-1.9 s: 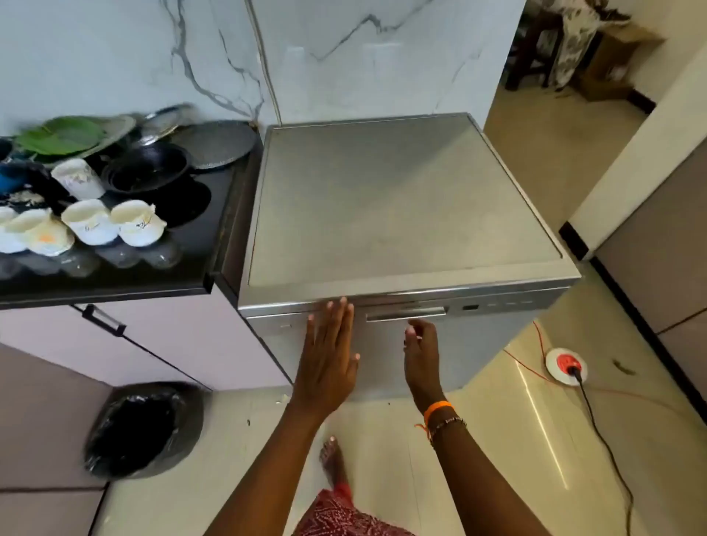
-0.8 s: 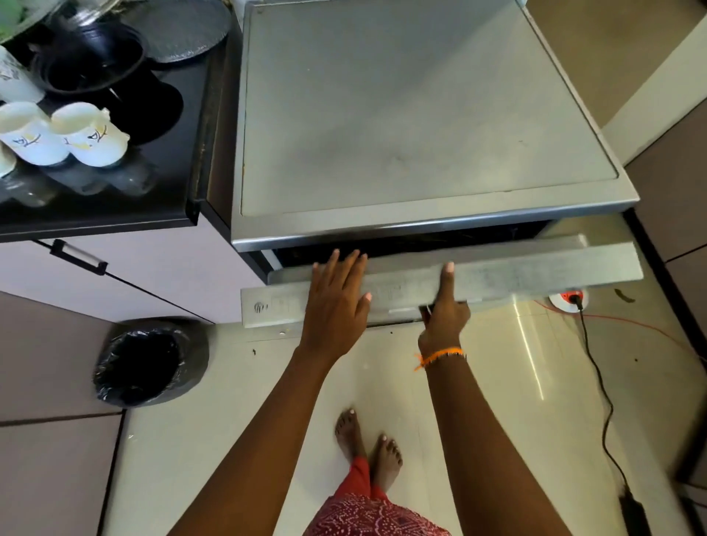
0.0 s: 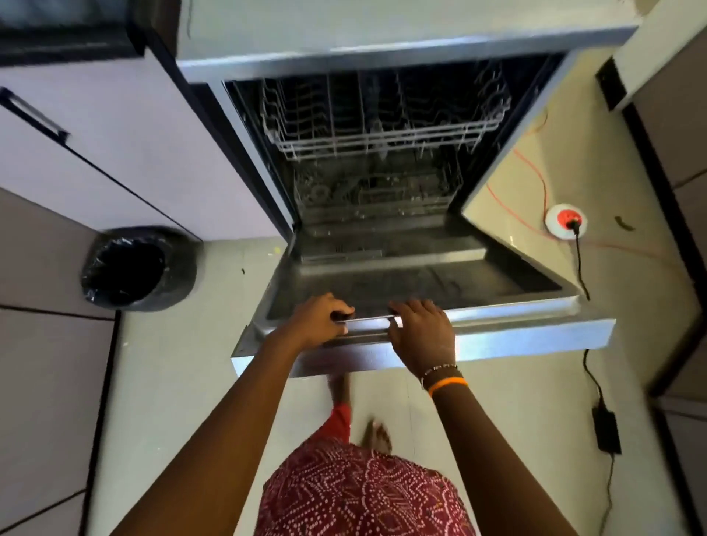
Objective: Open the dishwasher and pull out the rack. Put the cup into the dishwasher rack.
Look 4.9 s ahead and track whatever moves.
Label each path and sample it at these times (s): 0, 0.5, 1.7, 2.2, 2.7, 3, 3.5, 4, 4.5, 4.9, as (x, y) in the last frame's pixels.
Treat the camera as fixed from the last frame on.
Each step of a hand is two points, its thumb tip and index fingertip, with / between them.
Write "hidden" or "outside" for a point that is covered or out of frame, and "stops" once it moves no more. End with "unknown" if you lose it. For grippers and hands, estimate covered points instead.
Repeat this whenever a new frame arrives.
steel dishwasher door: (420, 293) (399, 320) (380, 315) stops
upper wire dishwasher rack: (381, 111) (381, 111) (381, 111) (381, 111) (390, 136) (386, 156) (399, 194) (391, 220) stops
left hand: (345, 330)/(351, 310) (355, 405)/(356, 405) (329, 327)/(338, 322) (302, 184)/(307, 171) (296, 172)/(297, 144) (300, 222)/(306, 214) (304, 321)/(311, 322) (257, 283)/(270, 276) outside/(11, 90) outside
right hand: (395, 326)/(393, 314) (395, 413)/(391, 395) (357, 320)/(348, 321) (330, 157)/(331, 125) (328, 147)/(336, 152) (331, 202)/(339, 210) (342, 305)/(350, 310) (287, 275)/(290, 284) (25, 72)/(25, 84) outside

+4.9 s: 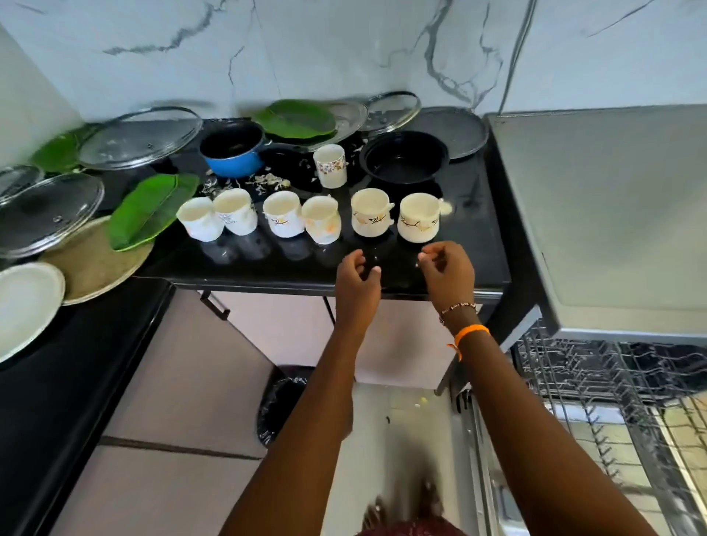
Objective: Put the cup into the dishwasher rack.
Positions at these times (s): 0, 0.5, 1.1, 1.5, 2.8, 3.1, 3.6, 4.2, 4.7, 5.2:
white cup with branch pattern: (419, 218) (419, 215) (443, 232) (562, 367) outside outside hidden hidden hidden hidden
white cup with branch pattern: (371, 212) (371, 211) (390, 223) (499, 325) (597, 489) stops
cream cup with orange pattern: (321, 219) (321, 219) (321, 219) (321, 219) (321, 219) (321, 219) (321, 219) (321, 219) (320, 216) (349, 218)
white cup with branch pattern: (284, 213) (284, 213) (284, 213) (284, 213) (284, 213) (284, 213) (284, 213) (284, 213) (280, 211) (302, 213)
left hand: (375, 265)/(360, 248) (388, 232)/(353, 206) (409, 243)/(373, 213) (503, 354)/(494, 295) (584, 509)/(602, 474) (580, 479)/(600, 466) (539, 402)/(542, 403) (305, 266)/(299, 253) (294, 230)/(266, 207) (323, 231)/(292, 206)
right hand: (422, 255)/(425, 253) (398, 234)/(431, 206) (421, 246)/(463, 217) (524, 367)/(589, 371) outside/(603, 508) outside/(607, 517) (568, 427)/(557, 422) (349, 258)/(349, 247) (307, 237)/(333, 206) (334, 235)/(367, 208)

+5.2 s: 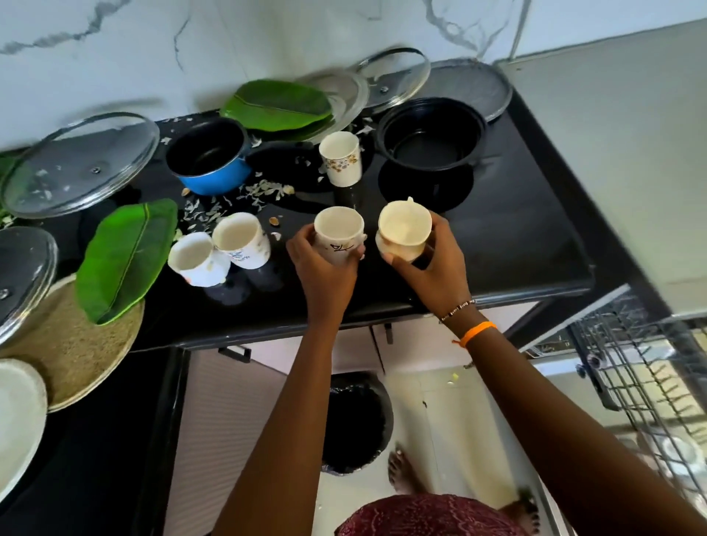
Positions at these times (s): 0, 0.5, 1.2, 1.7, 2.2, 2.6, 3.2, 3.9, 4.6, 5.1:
cream cup with orange pattern: (403, 231) outside outside outside outside outside outside stops
white cup with branch pattern: (338, 234) (678, 340) outside outside outside outside outside stops
white cup with dark print: (242, 241) (242, 241) (242, 241) (242, 241) (242, 241) (242, 241) (242, 241) (242, 241) (242, 241) (258, 239)
left hand: (364, 248)/(316, 224) (678, 374)/(680, 304) outside outside outside outside outside (636, 333)/(644, 327) (227, 294)/(183, 291) (240, 261)/(193, 251)
right hand: (385, 254)/(416, 211) outside outside outside outside outside outside (643, 346)/(638, 368) (270, 281)/(279, 240) (252, 266)/(263, 220)

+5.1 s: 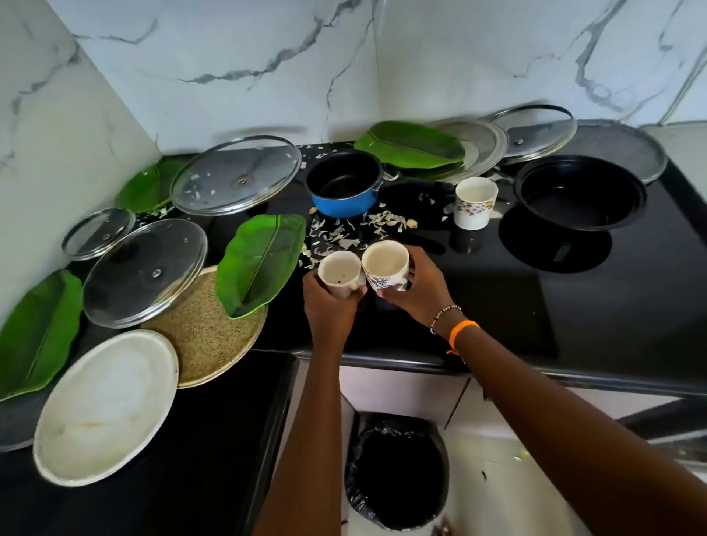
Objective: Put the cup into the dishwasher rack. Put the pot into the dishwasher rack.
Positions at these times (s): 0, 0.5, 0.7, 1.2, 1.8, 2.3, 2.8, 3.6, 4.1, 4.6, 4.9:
white cup with dark print: (387, 267) outside outside outside outside outside outside outside stops
white cup with pink patch: (341, 275) outside outside outside outside outside outside outside stops
left hand: (367, 285)/(324, 267) outside outside outside outside outside outside outside (449, 383)/(469, 379) (418, 258)/(431, 254) (432, 226)/(436, 223)
right hand: (377, 292)/(395, 250) outside outside outside outside outside outside outside (502, 358)/(484, 357) (474, 230)/(491, 216) (454, 210)/(482, 191)

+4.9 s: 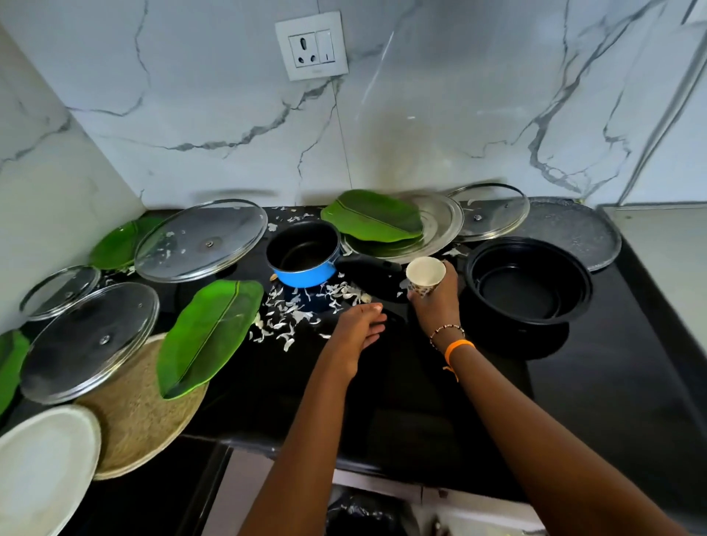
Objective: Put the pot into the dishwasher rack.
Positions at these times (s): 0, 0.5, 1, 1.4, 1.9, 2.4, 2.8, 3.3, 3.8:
white floral cup: (425, 276) (425, 308) (431, 298) (426, 287) (439, 308) (508, 535) outside outside outside
blue pot with black handle: (303, 254) (303, 254) (300, 257) (292, 259) (318, 207) (384, 346) outside outside outside
left hand: (379, 309)/(385, 305) (372, 282)/(384, 283) (369, 243)/(376, 248) (361, 254)/(362, 254) (316, 291)/(302, 294) (328, 489)/(314, 495) outside outside outside
right hand: (406, 291)/(437, 270) (408, 309)/(438, 293) (416, 299)/(440, 282) (413, 289)/(436, 270) (423, 307)/(450, 284) (478, 526)/(526, 491) outside outside outside

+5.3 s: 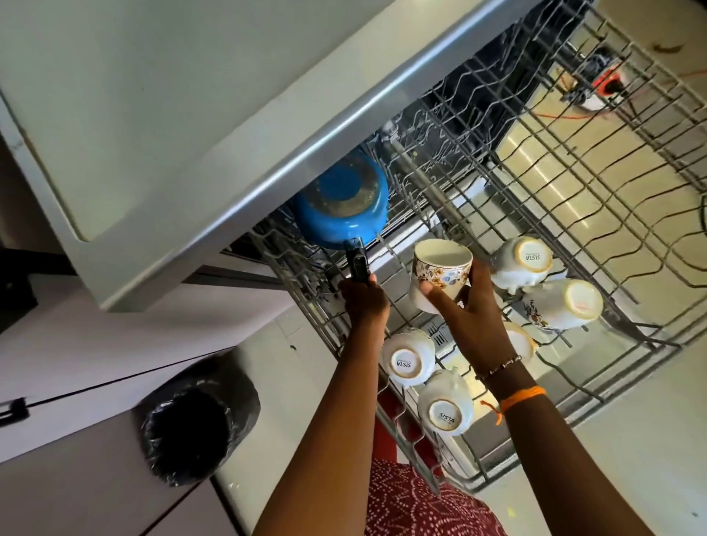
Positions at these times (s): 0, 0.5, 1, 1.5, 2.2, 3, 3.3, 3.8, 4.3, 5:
white floral cup: (440, 275) (484, 232) (444, 232) (466, 223) (613, 254) (603, 237) (603, 237) hidden hidden hidden
left hand: (371, 276)/(351, 281) (377, 258)/(364, 243) (378, 262)/(386, 249) (402, 267)/(410, 254) (545, 315)/(547, 245) (518, 288)/(519, 251) (401, 316)/(404, 285) outside outside outside
right hand: (423, 285)/(447, 254) (475, 226)/(506, 218) (433, 255)/(452, 208) (456, 246)/(475, 198) (598, 273)/(629, 228) (568, 258)/(574, 232) (413, 311)/(396, 299) outside outside outside

